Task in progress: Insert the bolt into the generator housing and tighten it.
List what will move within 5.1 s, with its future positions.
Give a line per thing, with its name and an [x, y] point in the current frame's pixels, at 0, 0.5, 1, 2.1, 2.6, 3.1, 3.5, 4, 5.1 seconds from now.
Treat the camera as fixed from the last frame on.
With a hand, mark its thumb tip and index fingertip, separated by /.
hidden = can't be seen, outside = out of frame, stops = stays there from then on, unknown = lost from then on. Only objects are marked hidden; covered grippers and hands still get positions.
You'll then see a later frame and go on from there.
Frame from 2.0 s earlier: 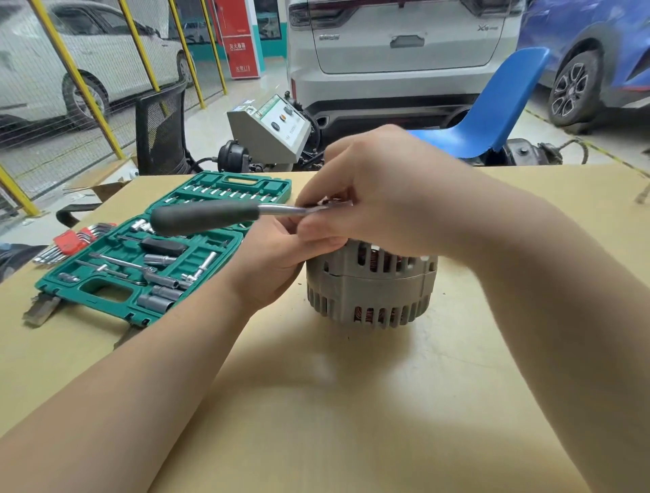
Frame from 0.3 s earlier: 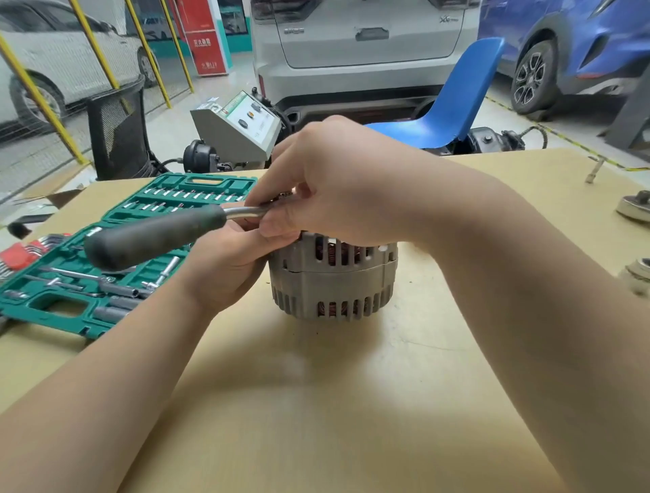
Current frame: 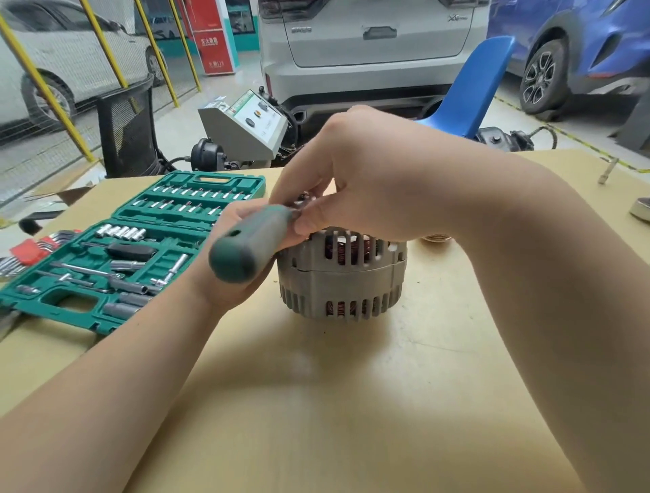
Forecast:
small ratchet wrench with dark green handle: [272, 226] [213, 224] [197, 242] [211, 208] [183, 198] [187, 215] [248, 215] [214, 204] [180, 198]
left hand: [304, 215]/[309, 213] [311, 235]/[320, 210] [308, 226]/[311, 214] [300, 236]/[315, 225] [315, 236]/[318, 216] [308, 233]/[315, 219] [307, 224]/[320, 216] [309, 231]/[318, 210] [310, 222]/[313, 198]
right hand: [292, 223]/[274, 227] [251, 213]/[272, 224] [261, 200]/[267, 216] [266, 210]/[268, 219] [225, 199]/[285, 199] [242, 209]/[276, 223] [307, 214]/[294, 207] [254, 196]/[282, 206] [211, 196]/[286, 198]

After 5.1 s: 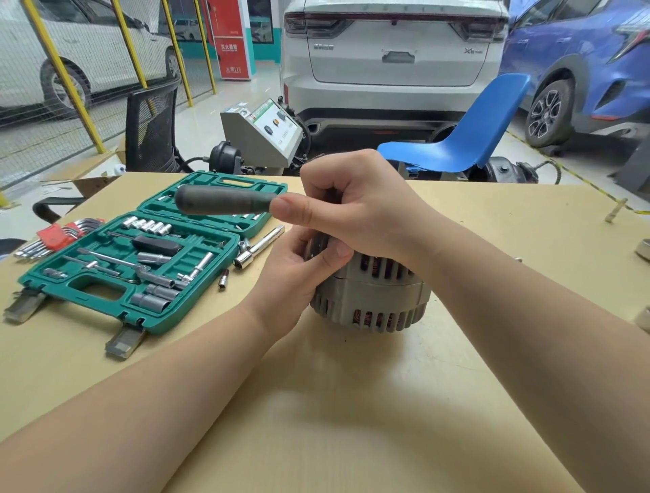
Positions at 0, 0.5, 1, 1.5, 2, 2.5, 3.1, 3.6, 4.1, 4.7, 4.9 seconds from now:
small ratchet wrench with dark green handle: [266, 203] [267, 203] [267, 202] [447, 106] [511, 232] [511, 247] [506, 247] [509, 253] stops
grey metal generator (alternator): [370, 281] [373, 283] [370, 287] [376, 275] [380, 276] [373, 274] [368, 276] [346, 280] [338, 287] [334, 296] [339, 304]
left hand: [354, 234]/[352, 211] [377, 249]/[356, 216] [374, 258]/[356, 217] [355, 241]/[354, 230] [345, 236]/[356, 231] [380, 199]/[375, 194] [380, 216]/[380, 221] [338, 227]/[339, 227] [314, 247]/[315, 249] [433, 199]/[389, 247] [449, 214]/[400, 245]
right hand: [269, 201]/[337, 210] [262, 200]/[335, 209] [262, 208]/[329, 222] [433, 115]/[436, 163] [510, 248]/[502, 231] [521, 265]/[513, 241] [506, 250]/[505, 232] [411, 260]/[401, 252] [396, 261]/[386, 278] [391, 254]/[385, 285] [393, 253]/[395, 290]

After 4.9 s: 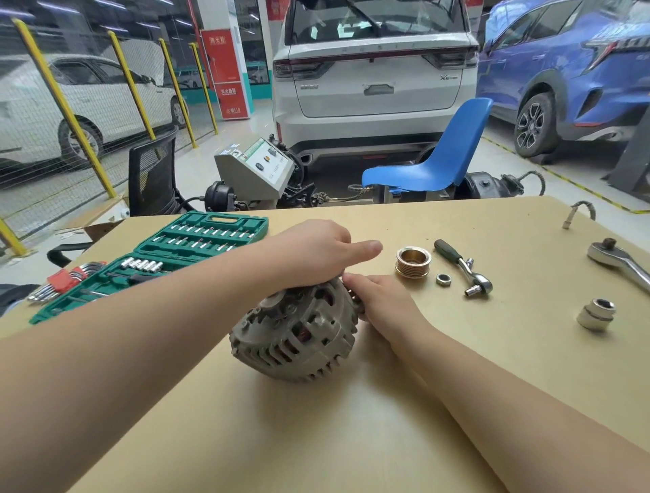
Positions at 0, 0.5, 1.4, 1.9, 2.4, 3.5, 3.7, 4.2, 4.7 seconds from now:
grey metal generator (alternator): [296, 322] [303, 326] [338, 286] [321, 290] [304, 283] [283, 278] stops
left hand: [380, 238]/[346, 267] [349, 260]/[343, 266] [319, 246]/[318, 239] [299, 256]/[300, 244] [272, 252]/[267, 247] [237, 259]/[233, 244] [228, 268]/[225, 254] [229, 269]/[226, 255] [227, 264]/[227, 259]
right hand: [343, 275]/[347, 307] [352, 272]/[364, 302] [417, 239]/[399, 258] [370, 256]/[353, 270] [343, 253]/[319, 272] [333, 255]/[297, 261] [328, 253]/[294, 260] [329, 257]/[302, 263] [324, 254]/[325, 255]

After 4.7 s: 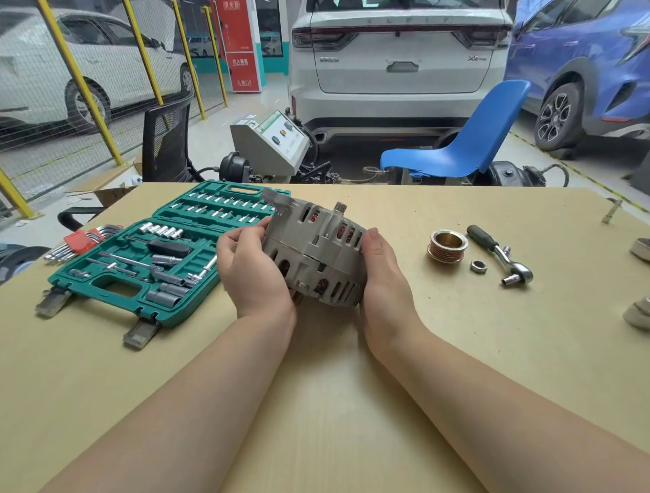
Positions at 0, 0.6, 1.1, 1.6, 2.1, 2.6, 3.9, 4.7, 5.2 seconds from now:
grey metal generator (alternator): [315, 251] [322, 243] [315, 249] [311, 250] [310, 252] [319, 252] [331, 238] [336, 229] [346, 238]
left hand: [261, 233]/[260, 228] [273, 231]/[269, 223] [266, 202]/[280, 202] [268, 213]/[289, 200] [264, 213]/[287, 201] [276, 216]/[291, 201] [291, 207]/[309, 187] [287, 230]/[298, 234] [315, 235]/[310, 250]
right hand: [368, 228]/[358, 232] [374, 222]/[346, 227] [372, 232]/[360, 227] [314, 283]/[330, 232] [311, 285]/[332, 236] [331, 293]/[343, 227] [370, 238]/[382, 204] [377, 225]/[391, 201] [391, 218]/[380, 210]

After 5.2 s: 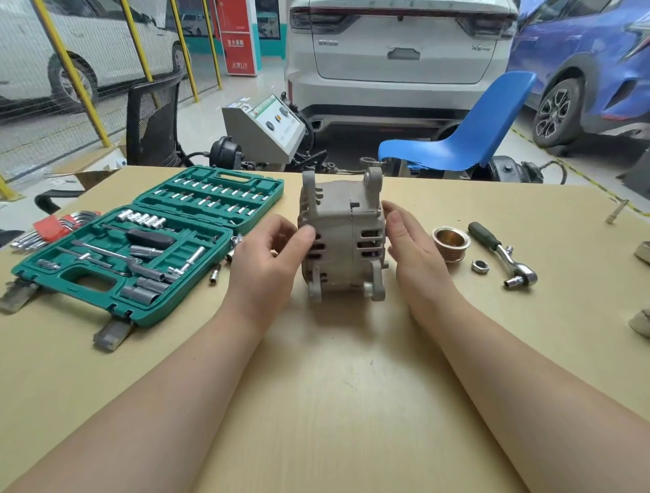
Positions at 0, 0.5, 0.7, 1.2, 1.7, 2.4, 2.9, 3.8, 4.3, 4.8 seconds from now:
grey metal generator (alternator): [342, 234] [345, 248] [342, 247] [343, 247] [350, 254] [351, 263] [346, 251] [344, 221] stops
left hand: [309, 229]/[303, 245] [291, 207]/[317, 211] [294, 204]/[314, 208] [337, 258]/[309, 191] [334, 297]/[324, 198] [340, 285]/[322, 199] [323, 214]/[316, 191] [328, 169]/[333, 187] [319, 168]/[331, 186] [323, 173]/[333, 193]
right hand: [392, 212]/[379, 203] [396, 213]/[379, 206] [387, 219]/[373, 205] [365, 272]/[371, 203] [373, 309]/[376, 204] [383, 301]/[368, 210] [368, 254]/[377, 199] [382, 211]/[360, 202] [380, 212]/[363, 202] [387, 208]/[365, 207]

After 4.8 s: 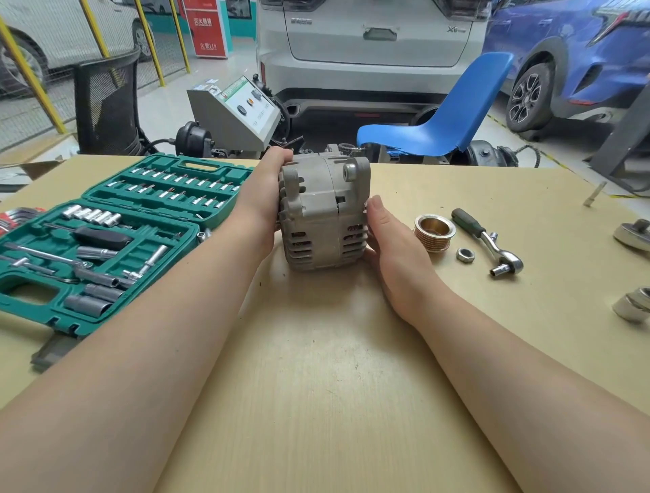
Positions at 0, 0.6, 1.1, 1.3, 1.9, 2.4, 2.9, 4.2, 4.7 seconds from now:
grey metal generator (alternator): [323, 210] [322, 216] [330, 217] [334, 217] [330, 219] [332, 225] [331, 225] [336, 227] [337, 230]
left hand: [295, 158]/[307, 182] [299, 158]/[314, 172] [305, 155]/[300, 177] [309, 150]/[287, 182] [293, 162]/[293, 175] [299, 168]/[306, 181] [299, 165]/[311, 181] [269, 182]/[283, 193] [311, 219]/[296, 221]
right hand: [367, 197]/[342, 195] [363, 219]/[350, 207] [369, 204]/[369, 181] [339, 232]/[392, 176] [329, 244]/[372, 178] [400, 196]/[382, 191] [369, 214]/[370, 179] [467, 172]/[458, 161] [412, 234]/[428, 207]

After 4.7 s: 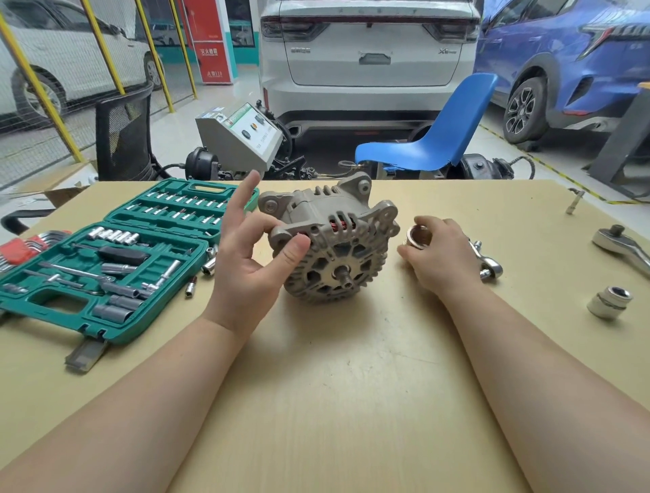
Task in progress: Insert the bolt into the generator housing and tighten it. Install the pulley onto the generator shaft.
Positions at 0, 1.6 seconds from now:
grey metal generator (alternator): [328, 242] [307, 250]
brass-coloured pulley: [420, 240] [387, 259]
left hand: [304, 234]/[292, 235] [252, 213]/[281, 210]
right hand: [401, 244]/[416, 220] [391, 231]/[384, 256]

